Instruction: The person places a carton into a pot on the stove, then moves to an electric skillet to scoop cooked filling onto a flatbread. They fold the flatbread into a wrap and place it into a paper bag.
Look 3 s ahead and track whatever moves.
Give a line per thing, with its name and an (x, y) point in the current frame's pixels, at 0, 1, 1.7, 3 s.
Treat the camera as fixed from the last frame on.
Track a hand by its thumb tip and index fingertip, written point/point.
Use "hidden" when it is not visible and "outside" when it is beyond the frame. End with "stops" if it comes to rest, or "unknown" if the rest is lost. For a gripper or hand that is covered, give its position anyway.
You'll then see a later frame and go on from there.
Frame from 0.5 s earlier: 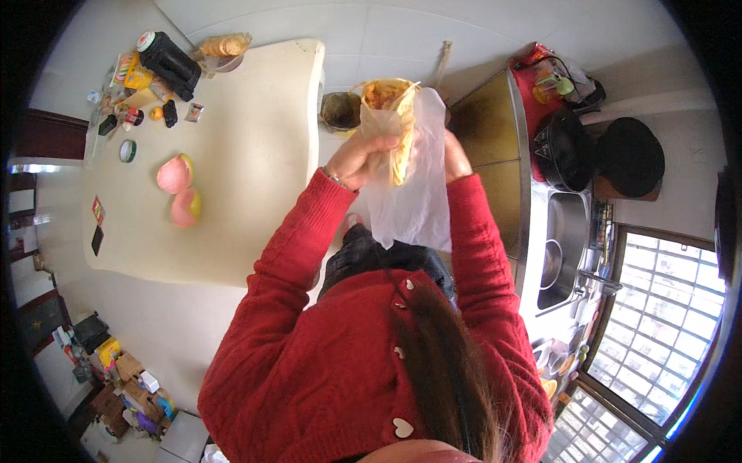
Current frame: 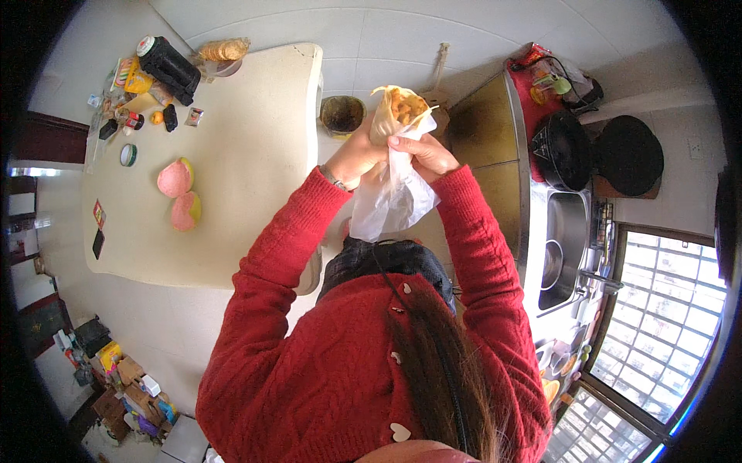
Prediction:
filled flatbread wrap: (403, 112) (462, 96) (431, 105) (379, 103)
white paper bag: (392, 185) (418, 142) (395, 167) (360, 160)
left hand: (404, 147)/(401, 109) (419, 192)/(415, 154) (402, 161)/(399, 125) (353, 184)/(363, 181)
right hand: (394, 140)/(380, 123) (443, 103)/(429, 98) (416, 123)/(409, 108) (362, 130)/(355, 115)

